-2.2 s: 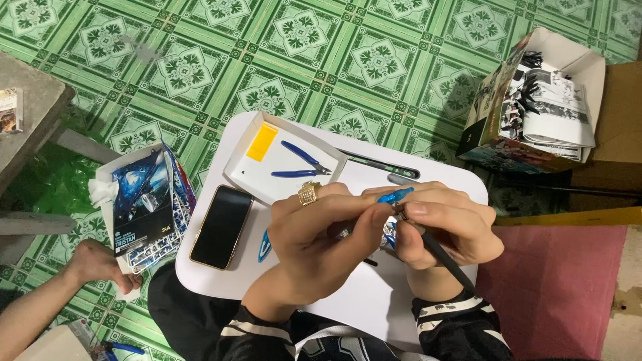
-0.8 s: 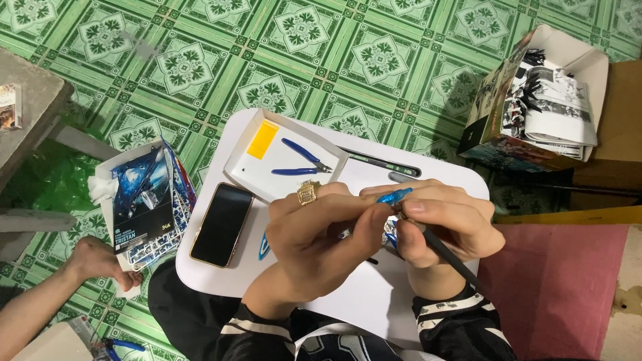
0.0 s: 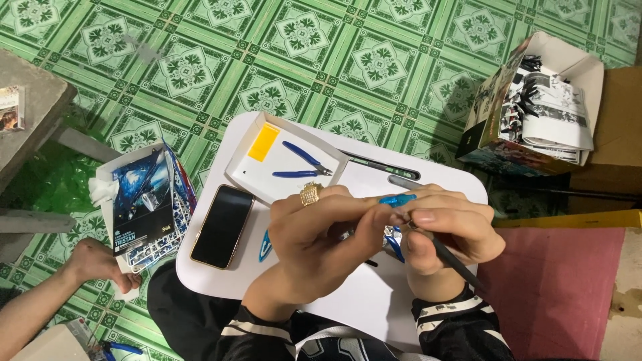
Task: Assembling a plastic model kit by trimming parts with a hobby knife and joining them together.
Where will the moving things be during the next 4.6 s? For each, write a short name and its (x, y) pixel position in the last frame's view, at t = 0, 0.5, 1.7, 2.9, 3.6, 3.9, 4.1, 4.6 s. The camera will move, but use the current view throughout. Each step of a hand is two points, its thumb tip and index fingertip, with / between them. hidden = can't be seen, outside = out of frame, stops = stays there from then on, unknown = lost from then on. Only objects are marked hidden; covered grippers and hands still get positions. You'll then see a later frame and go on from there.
black hobby knife: (445, 254) (459, 232) (398, 225) (353, 220) (411, 249) stops
translucent blue pointed model part: (397, 200) (389, 185) hidden hidden (371, 198) stops
tiny gray model part: hidden hidden hidden (313, 191) (313, 191) (313, 191) (315, 193) (322, 202)
left hand: (381, 213)/(382, 215) (380, 191)/(374, 193) (287, 138)/(298, 149) (186, 158)/(198, 152) (289, 195)/(287, 198) (306, 198)/(306, 196) (301, 198)/(302, 199) (316, 209)/(322, 208)
right hand: (415, 238)/(421, 217) (397, 191)/(393, 185) (370, 207)/(365, 215) (324, 193)/(324, 184) (388, 222)/(385, 220) (388, 217)/(385, 216) stops

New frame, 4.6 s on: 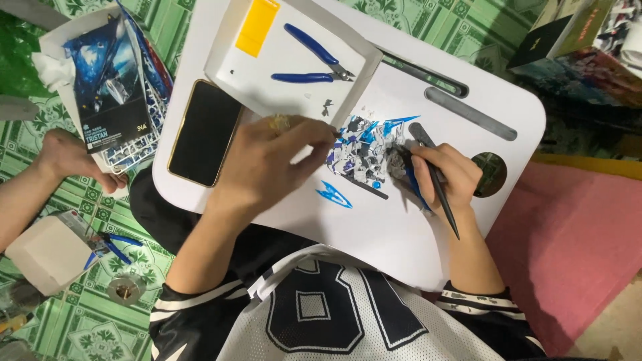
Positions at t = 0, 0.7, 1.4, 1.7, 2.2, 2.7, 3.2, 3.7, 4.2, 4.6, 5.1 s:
black hobby knife: (441, 194) (595, 309) (603, 272) (604, 277) outside outside (610, 277) (632, 299) (629, 283) (626, 298) (633, 303)
tiny gray model part: (336, 132) (513, 297) (562, 227) (543, 219) (556, 233) (559, 241) (551, 240) (545, 237) (540, 213) (516, 203) (511, 189)
left hand: (326, 140)/(335, 141) (457, 271)/(481, 292) (527, 223)/(538, 220) (508, 210)/(522, 201) (527, 234)/(531, 221) (525, 235)/(532, 222) (511, 214)/(522, 221) (499, 205)/(516, 217) (495, 211)/(517, 210) (506, 217)/(511, 201) (497, 189)/(505, 177)
right hand: (415, 156)/(408, 151) (529, 257)/(546, 196) (566, 226)/(617, 170) (554, 228)/(587, 174) outside/(576, 229) (568, 263)/(564, 222) (519, 228)/(522, 194) (529, 240)/(522, 203) (569, 230)/(571, 191) (574, 257)/(576, 212) (566, 242)/(585, 207)

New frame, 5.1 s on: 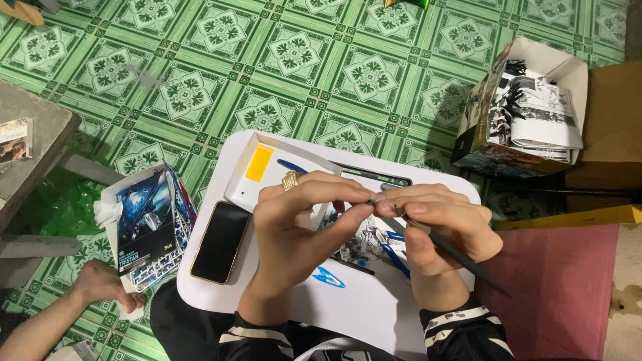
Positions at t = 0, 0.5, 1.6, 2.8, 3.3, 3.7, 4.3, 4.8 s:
black hobby knife: (451, 251) (449, 251) (442, 255) (445, 257) (447, 254) (442, 257) stops
left hand: (371, 207)/(363, 196) (368, 209)/(369, 194) (368, 208)/(370, 198) (371, 213)/(367, 203) (370, 212)/(364, 207) stops
right hand: (414, 228)/(412, 208) (409, 225)/(412, 207) (394, 222)/(400, 207) (393, 229)/(397, 209) (400, 227)/(403, 210) (395, 232)/(398, 212) (388, 231)/(396, 210) (394, 233)/(396, 211)

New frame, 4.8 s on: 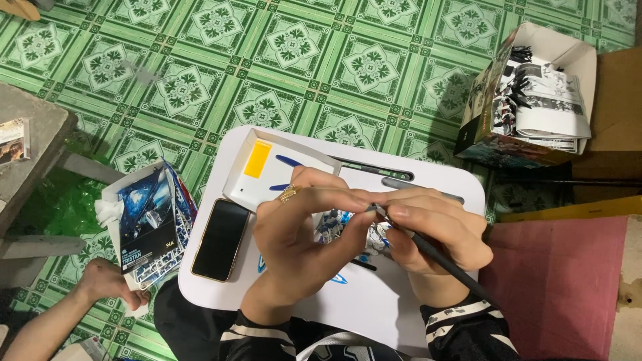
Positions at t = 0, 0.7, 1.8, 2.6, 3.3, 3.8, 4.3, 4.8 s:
black hobby knife: (440, 260) (443, 262) (443, 258) (452, 253) (451, 257) (445, 258) stops
right hand: (393, 233)/(395, 210) (390, 229)/(400, 209) (390, 224)/(392, 209) (407, 222)/(408, 210) (404, 227)/(406, 212) (393, 231)/(392, 213) stops

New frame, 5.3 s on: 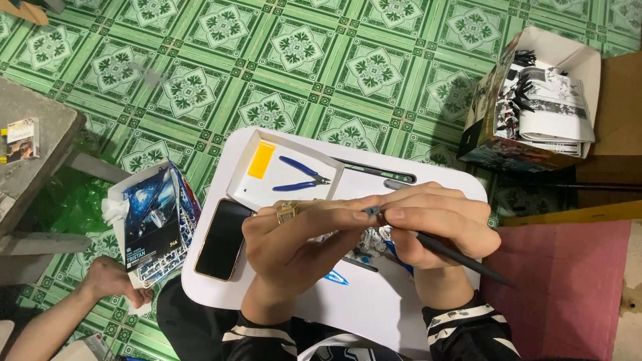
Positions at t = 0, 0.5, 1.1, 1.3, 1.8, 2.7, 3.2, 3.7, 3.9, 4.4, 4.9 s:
black hobby knife: (447, 252) (452, 251) (447, 255) (448, 253) (445, 254) (445, 254) (448, 250) (455, 236) (445, 247) (432, 258) (442, 248)
right hand: (396, 230)/(393, 214) (399, 232)/(391, 214) (396, 235)/(393, 216) (401, 237)/(394, 216) (404, 238)/(401, 216) (400, 240)/(394, 219) (400, 241)/(391, 221) (418, 215)/(410, 201) (409, 229)/(412, 204) (393, 235)/(396, 218) (414, 226)/(417, 205)

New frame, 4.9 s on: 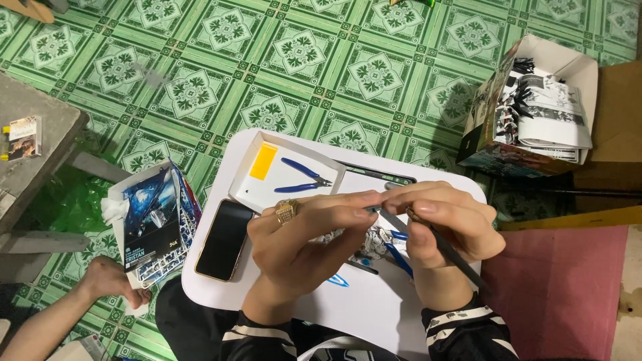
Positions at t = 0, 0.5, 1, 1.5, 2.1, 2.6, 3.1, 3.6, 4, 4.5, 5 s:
black hobby knife: (445, 249) (451, 249) (449, 243) (461, 255) (447, 261) (443, 259) (443, 256) (448, 256) (480, 256) (424, 263) (360, 310)
tiny gray model part: (374, 209) (377, 210) (378, 211) (386, 214) (384, 215) (381, 215) (382, 214) (383, 215) (312, 188) hidden hidden
left hand: (368, 215)/(370, 214) (365, 216)/(371, 217) (380, 223)/(369, 206) (374, 223)/(369, 213) (369, 226)/(376, 218) (368, 227)/(373, 216) (363, 221)/(375, 214) (368, 224)/(373, 216) (304, 189)/(304, 183) (309, 239)/(317, 235) (292, 211)/(293, 212)
right hand: (418, 227)/(421, 206) (420, 224)/(418, 211) (411, 217)/(406, 203) (424, 241)/(417, 211) (405, 239)/(397, 221) (409, 239)/(402, 221) (407, 238)/(400, 220) (410, 245)/(397, 225) (454, 233)/(438, 212) (379, 228)/(374, 221) (335, 286)/(332, 285)

